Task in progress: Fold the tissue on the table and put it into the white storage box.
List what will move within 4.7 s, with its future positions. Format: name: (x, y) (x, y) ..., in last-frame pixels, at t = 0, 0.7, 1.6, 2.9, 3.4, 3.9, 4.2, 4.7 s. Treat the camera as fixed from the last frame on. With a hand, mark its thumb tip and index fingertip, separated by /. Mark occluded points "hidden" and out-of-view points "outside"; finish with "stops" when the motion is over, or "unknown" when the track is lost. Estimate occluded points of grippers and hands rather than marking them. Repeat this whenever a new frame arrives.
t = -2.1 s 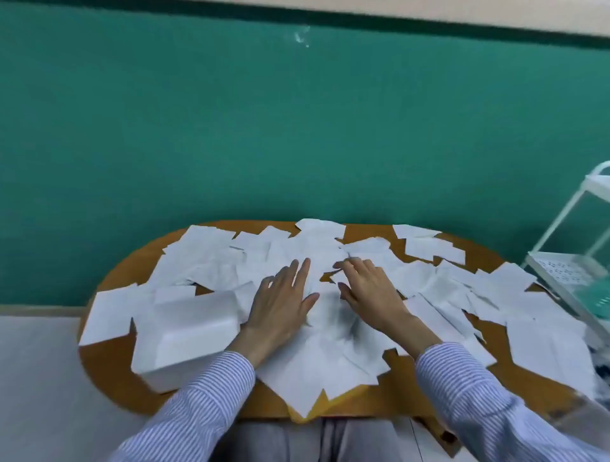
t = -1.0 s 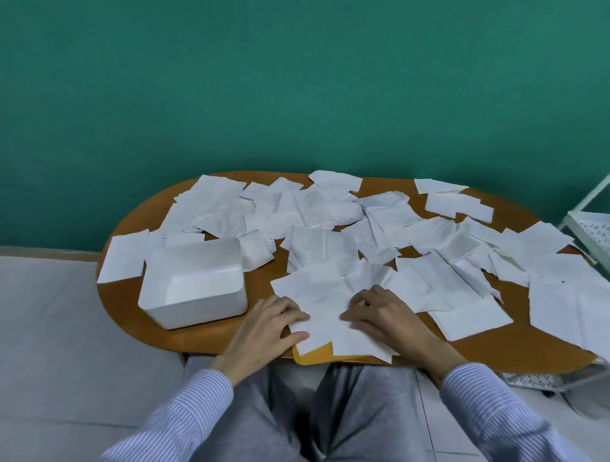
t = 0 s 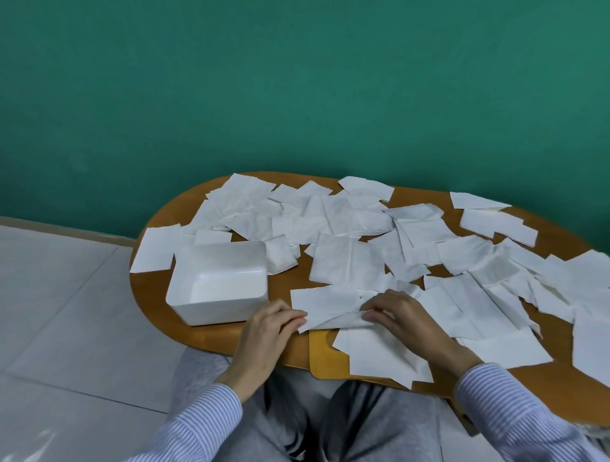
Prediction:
white tissue: (335, 307) (330, 305) (327, 306) (332, 323) stops
left hand: (302, 321)/(306, 312) (318, 307)/(322, 300) (322, 318)/(322, 317) (354, 283)/(356, 281) (338, 281)/(340, 276) (317, 266)/(314, 255) (338, 282)/(335, 276) (330, 276)/(330, 275)
right hand: (365, 313)/(360, 312) (350, 289)/(344, 282) (358, 317)/(354, 314) (379, 266)/(370, 259) (380, 252)/(374, 253) (347, 240)/(339, 234) (362, 269)/(355, 264) (363, 260)/(361, 262)

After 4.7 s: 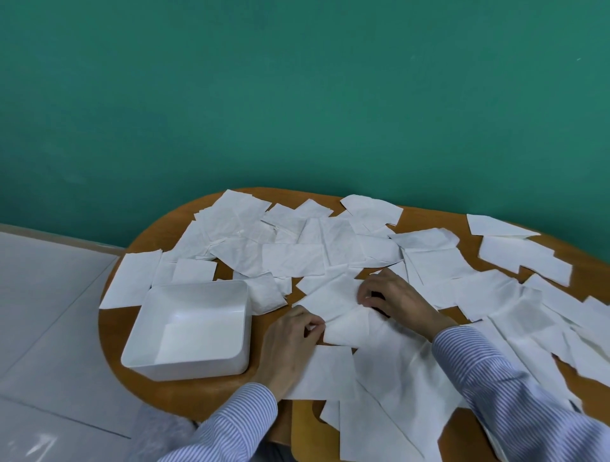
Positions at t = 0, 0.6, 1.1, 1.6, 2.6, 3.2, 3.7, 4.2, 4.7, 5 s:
white tissue: (335, 305) (332, 342) (315, 378) (319, 372) (314, 357) (315, 361) (322, 354) (290, 337) (216, 330) (219, 324)
left hand: (323, 322)/(324, 320) (296, 338)/(300, 332) (264, 365)/(276, 361) (246, 381)/(261, 374) (268, 321)/(281, 315) (299, 339)/(298, 334) (302, 337)/(303, 331) (249, 333)/(257, 336) (156, 319)/(163, 315) (162, 315)/(174, 306)
right hand: (363, 300)/(360, 303) (366, 322)/(358, 317) (353, 371)/(347, 368) (346, 354)/(343, 355) (344, 343)/(342, 344) (339, 355)/(337, 349) (353, 341)/(346, 347) (311, 324)/(299, 335) (221, 308)/(207, 314) (223, 310)/(209, 313)

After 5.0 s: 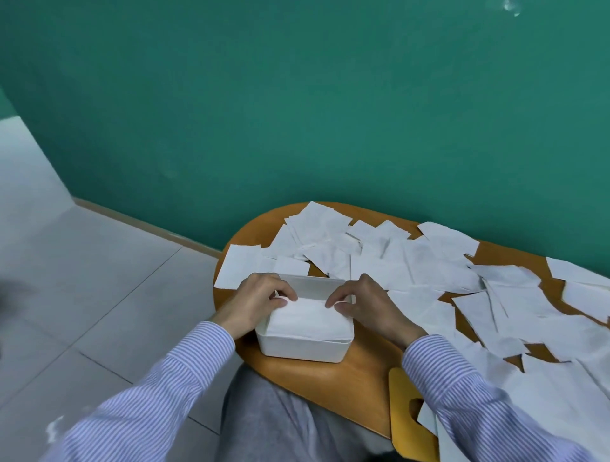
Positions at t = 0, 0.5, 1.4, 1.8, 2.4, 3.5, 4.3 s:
white tissue: (308, 320) (305, 321) (292, 316) stops
white tissue: (481, 360) (481, 360) (481, 360) (481, 360) (475, 374) (489, 389) (508, 413)
white tissue: (473, 448) (473, 448) (473, 448) (473, 448) (473, 448) (482, 453) (459, 434)
yellow slotted box lid: (413, 415) (413, 415) (413, 415) (413, 415) (413, 415) (420, 395) (458, 431)
left hand: (287, 300)/(296, 294) (285, 304)/(293, 297) (376, 322)/(380, 305) (457, 391)/(461, 371) (444, 391)/(435, 383) (494, 452)/(479, 419) (474, 433)/(466, 426)
right hand: (336, 305)/(327, 306) (332, 305)/(323, 304) (404, 326)/(394, 307) (480, 393)/(463, 372) (483, 417)/(464, 396) (520, 434)/(511, 427) (553, 456)/(533, 448)

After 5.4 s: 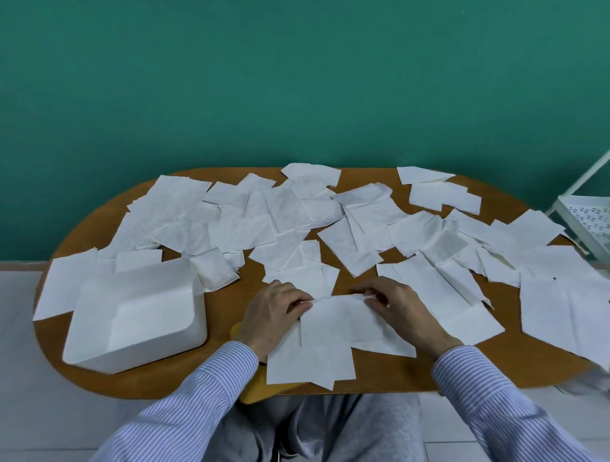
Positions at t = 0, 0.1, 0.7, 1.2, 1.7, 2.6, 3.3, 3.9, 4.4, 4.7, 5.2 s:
white tissue: (340, 319) (340, 321) (336, 314) (327, 313) (309, 340) (308, 353) (306, 352) (275, 330) (235, 297) (193, 298) (158, 315)
left hand: (309, 301)/(310, 294) (311, 306)/(312, 292) (317, 334)/(317, 330) (307, 323)/(308, 317) (270, 318)/(277, 312) (278, 325)/(279, 323) (279, 326)/(280, 323) (243, 313)/(246, 315) (188, 287)/(190, 287) (129, 286)/(133, 283) (102, 307)/(104, 301)
right hand: (368, 298)/(354, 291) (366, 299)/(355, 289) (365, 330)/(358, 313) (352, 319)/(347, 312) (339, 320)/(328, 315) (326, 328)/(318, 323) (323, 327)/(320, 319) (300, 306)/(291, 312) (260, 273)/(245, 283) (206, 266)/(191, 273) (160, 288)/(149, 294)

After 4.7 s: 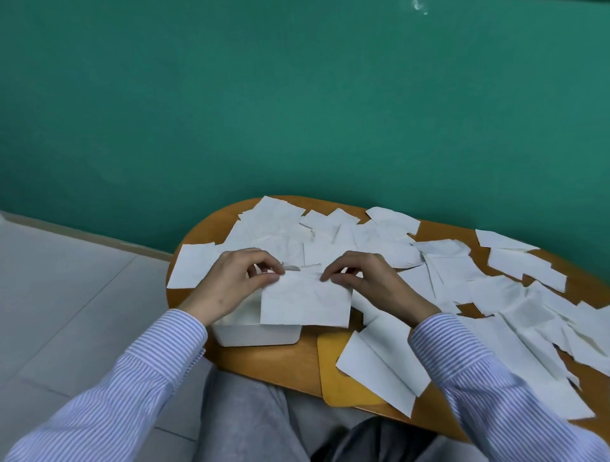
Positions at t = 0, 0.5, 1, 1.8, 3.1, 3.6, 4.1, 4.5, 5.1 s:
white tissue: (306, 300) (261, 309) (263, 312) (254, 309) stops
white tissue: (397, 351) (397, 351) (397, 351) (397, 351) (417, 346) (428, 361) (403, 391) (405, 375) (403, 371)
left hand: (278, 276)/(283, 275) (236, 289)/(239, 285) (240, 293)/(241, 286) (338, 320)/(340, 307) (374, 347)/(378, 342) (380, 332)/(390, 329) (372, 349)/(377, 351) (374, 337)/(375, 342) (373, 337)/(374, 339)
right hand: (334, 275)/(323, 278) (282, 285)/(272, 288) (280, 287)/(271, 289) (365, 320)/(357, 307) (433, 372)/(428, 363) (448, 359)/(438, 357) (425, 374)/(415, 371) (427, 358)/(418, 362) (422, 355)/(414, 353)

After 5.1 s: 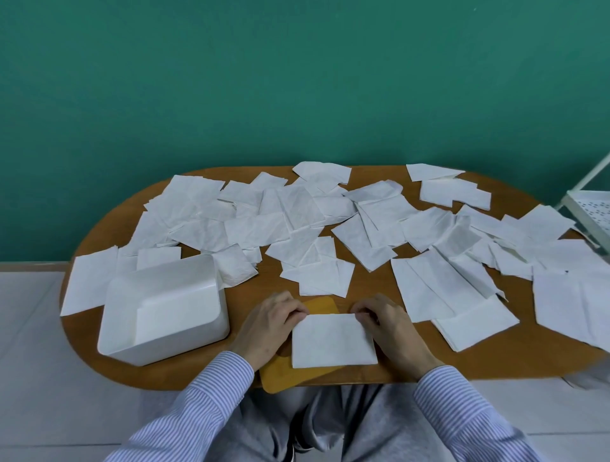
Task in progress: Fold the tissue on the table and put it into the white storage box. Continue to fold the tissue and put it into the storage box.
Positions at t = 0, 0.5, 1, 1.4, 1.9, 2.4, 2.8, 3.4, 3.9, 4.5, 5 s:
white tissue: (334, 340) (333, 340) (329, 349) (330, 345) (322, 311) (224, 300) (207, 303) (212, 309) (175, 312) stops
white tissue: (319, 277) (319, 277) (319, 277) (319, 277) (319, 277) (319, 277) (319, 277) (319, 277) (319, 277) (319, 277) (349, 283)
left hand: (305, 308)/(309, 309) (310, 316)/(312, 311) (308, 317)/(311, 316) (307, 324)/(308, 317) (284, 300)/(286, 298) (152, 296)/(161, 291) (128, 299)/(139, 292) (144, 302)/(152, 289) (211, 290)/(215, 270) (316, 303)/(316, 278) (342, 302)/(346, 291)
right hand: (358, 312)/(351, 312) (348, 318)/(345, 311) (345, 323)/(347, 319) (342, 330)/(348, 324) (338, 293)/(331, 298) (216, 281)/(200, 289) (196, 287)/(179, 290) (188, 286)/(180, 291) (241, 280)/(229, 267) (346, 301)/(330, 279) (373, 299)/(361, 295)

